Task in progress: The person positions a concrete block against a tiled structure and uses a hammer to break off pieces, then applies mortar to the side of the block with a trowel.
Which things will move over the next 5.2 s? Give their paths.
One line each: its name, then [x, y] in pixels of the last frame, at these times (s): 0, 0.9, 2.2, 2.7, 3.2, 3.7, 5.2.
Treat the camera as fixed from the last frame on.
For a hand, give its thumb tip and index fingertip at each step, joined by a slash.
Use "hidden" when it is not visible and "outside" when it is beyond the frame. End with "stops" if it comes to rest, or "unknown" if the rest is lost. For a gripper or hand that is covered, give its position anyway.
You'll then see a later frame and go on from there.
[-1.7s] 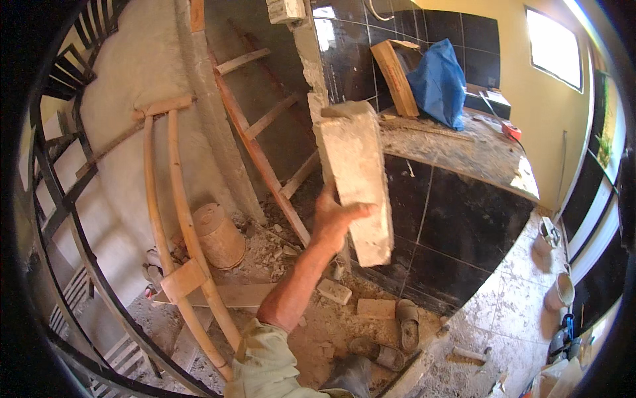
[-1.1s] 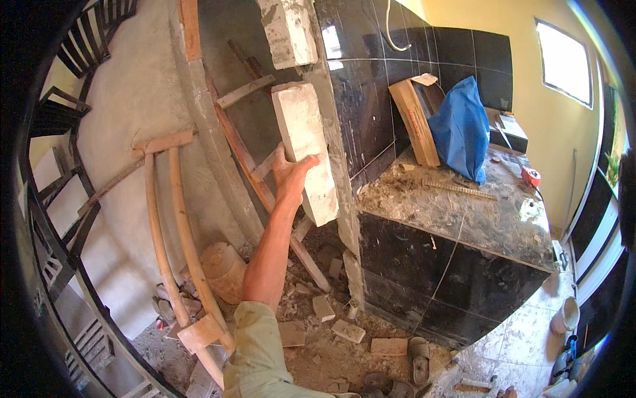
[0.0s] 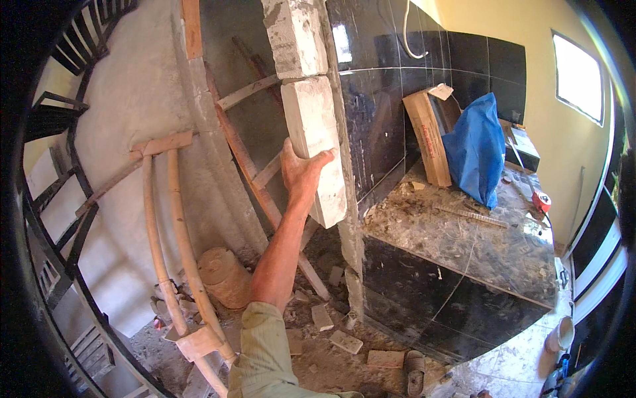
white concrete block: [315, 147] [314, 148] [305, 149] [284, 156] [281, 160] [308, 146] [319, 138]
claw hammer with wooden handle: outside outside outside outside outside outside [592, 287]
left hand: [327, 155]/[295, 142] [330, 154]/[291, 146] [316, 146]/[283, 147] [273, 142]/[271, 125] [290, 126]/[278, 121] [315, 122]/[311, 120] [331, 139]/[289, 135]
right hand: [465, 393]/[470, 387] [456, 394]/[464, 393] [457, 385]/[465, 383] [451, 390]/[453, 394] outside [455, 395]/[461, 394] [565, 304]/[584, 287]

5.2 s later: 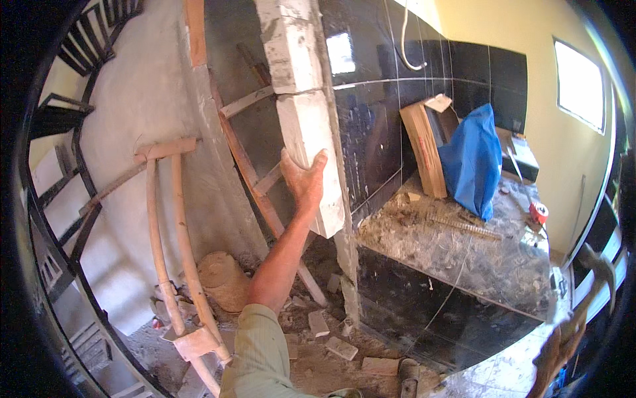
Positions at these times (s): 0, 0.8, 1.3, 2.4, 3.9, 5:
white concrete block: [312, 154] [316, 153] [321, 153] [317, 152] [316, 155] [326, 167]
claw hammer with wooden handle: [586, 298] [302, 77] [264, 92] [271, 110] [266, 143] [277, 141]
left hand: [323, 155]/[284, 151] [331, 156]/[289, 151] [334, 156]/[291, 149] [333, 155]/[289, 148] [332, 154]/[291, 149] [335, 238]/[308, 216]
right hand: [560, 314]/[580, 297] [367, 101]/[331, 62] [309, 87]/[267, 78] [308, 93]/[270, 98] [330, 112]/[287, 113] [322, 117]/[283, 121]

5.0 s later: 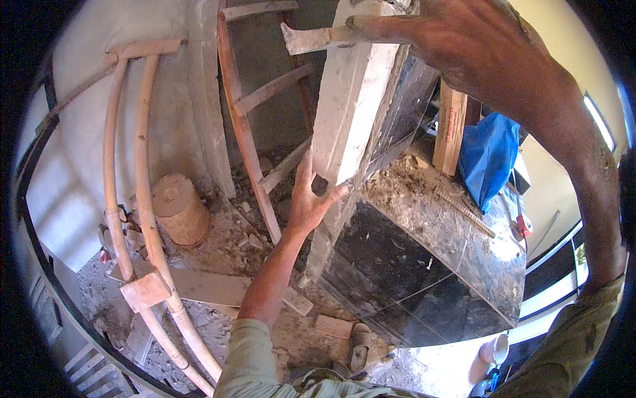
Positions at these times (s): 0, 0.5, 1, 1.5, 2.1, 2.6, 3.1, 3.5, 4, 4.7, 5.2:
white concrete block: [351, 98] [352, 91] [354, 81] [357, 81] [357, 86] [354, 95] [354, 132] [346, 146] [337, 174] [341, 104] [345, 89]
claw hammer with wooden handle: [346, 35] [309, 57] [323, 93] [338, 100] [344, 58] [331, 81] [340, 101] [517, 243] [512, 276] [495, 281] [494, 280]
left hand: [341, 185]/[309, 150] [343, 179]/[312, 151] [344, 179]/[315, 149] [344, 179]/[318, 150] [344, 177]/[319, 147] [343, 177]/[318, 148] [355, 179]/[326, 148] [340, 175]/[319, 149] [331, 170]/[313, 146] [320, 178]/[300, 153] [318, 177]/[298, 153]
right hand: [439, 35]/[374, 11] [405, 57]/[338, 46] [403, 94]/[335, 86] [417, 105]/[363, 87] [419, 72]/[361, 52] [419, 85]/[342, 76] [457, 163]/[420, 112] [505, 271]/[523, 246] [495, 303]/[505, 293] [487, 302]/[502, 284] [481, 304]/[497, 286]

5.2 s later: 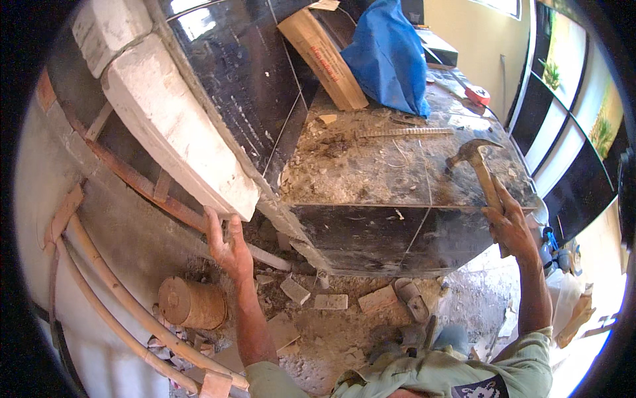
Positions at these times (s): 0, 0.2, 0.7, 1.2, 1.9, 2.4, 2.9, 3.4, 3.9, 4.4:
claw hammer with wooden handle: [485, 179] [488, 182] [485, 188] [489, 197] [485, 194] [490, 196] stops
left hand: [236, 218]/[210, 208] [238, 215]/[212, 205] [234, 216]/[207, 208] [241, 215]/[213, 206] [241, 217]/[202, 204] [236, 213]/[199, 202] [235, 219]/[204, 206] [235, 211]/[198, 199] [218, 191]/[180, 179] [221, 231]/[190, 221]
right hand: [487, 214]/[493, 182] [491, 211]/[497, 177] [487, 211]/[496, 187] [494, 200]/[488, 185] [496, 195]/[483, 191] [499, 196]/[490, 184] [497, 203]/[487, 188] [526, 197]/[531, 177] [518, 181]/[526, 170] [511, 181]/[517, 163]

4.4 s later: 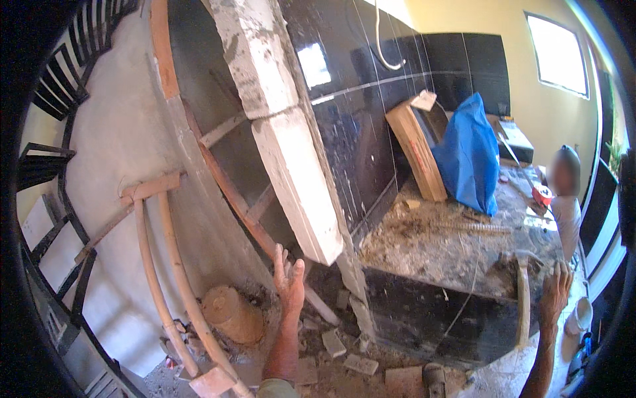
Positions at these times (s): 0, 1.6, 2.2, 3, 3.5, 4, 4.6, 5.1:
short ribbed steel rod: [475, 228] [475, 228] [475, 228] [475, 228] [474, 233] [480, 217] [361, 279] [343, 266]
left hand: [302, 261]/[279, 245] outside/[285, 395] [286, 186]/[270, 173] [286, 178]/[280, 175] [286, 200]/[280, 189] [283, 195]/[280, 182] [285, 189]/[284, 175] [291, 195]/[289, 181]
right hand: [554, 280]/[562, 262] [541, 278]/[552, 259] [561, 310]/[579, 293] [529, 300]/[544, 284] [476, 248]/[479, 244] [479, 235]/[486, 238] [359, 316]/[363, 313] [331, 291]/[334, 296]

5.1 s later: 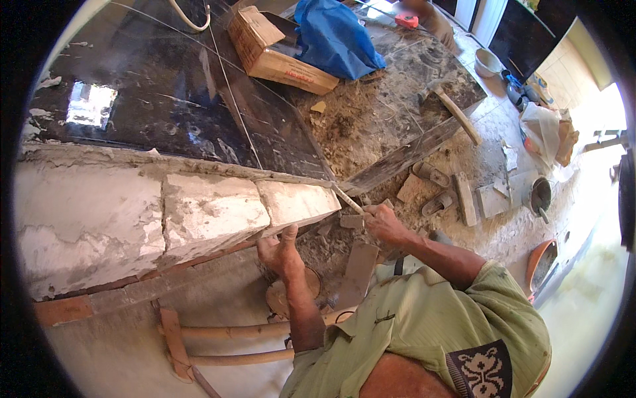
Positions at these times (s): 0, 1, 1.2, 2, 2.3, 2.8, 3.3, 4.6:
short ribbed steel rod: [355, 206] [343, 208] [363, 187] [461, 180] [549, 204] [557, 212] [529, 183] [400, 110]
left hand: [292, 225]/[260, 217] [289, 229]/[257, 217] [291, 228]/[258, 216] [275, 229]/[261, 226] [267, 230]/[246, 228] [273, 220]/[250, 222] [270, 233]/[249, 237] [295, 228]/[252, 240]
right hand: [361, 221]/[360, 220] [360, 222]/[355, 221] [378, 204]/[371, 204] [461, 203]/[454, 199] [539, 216]/[537, 212] [556, 221]/[560, 218] [525, 196]/[522, 198] [425, 108]/[424, 98]

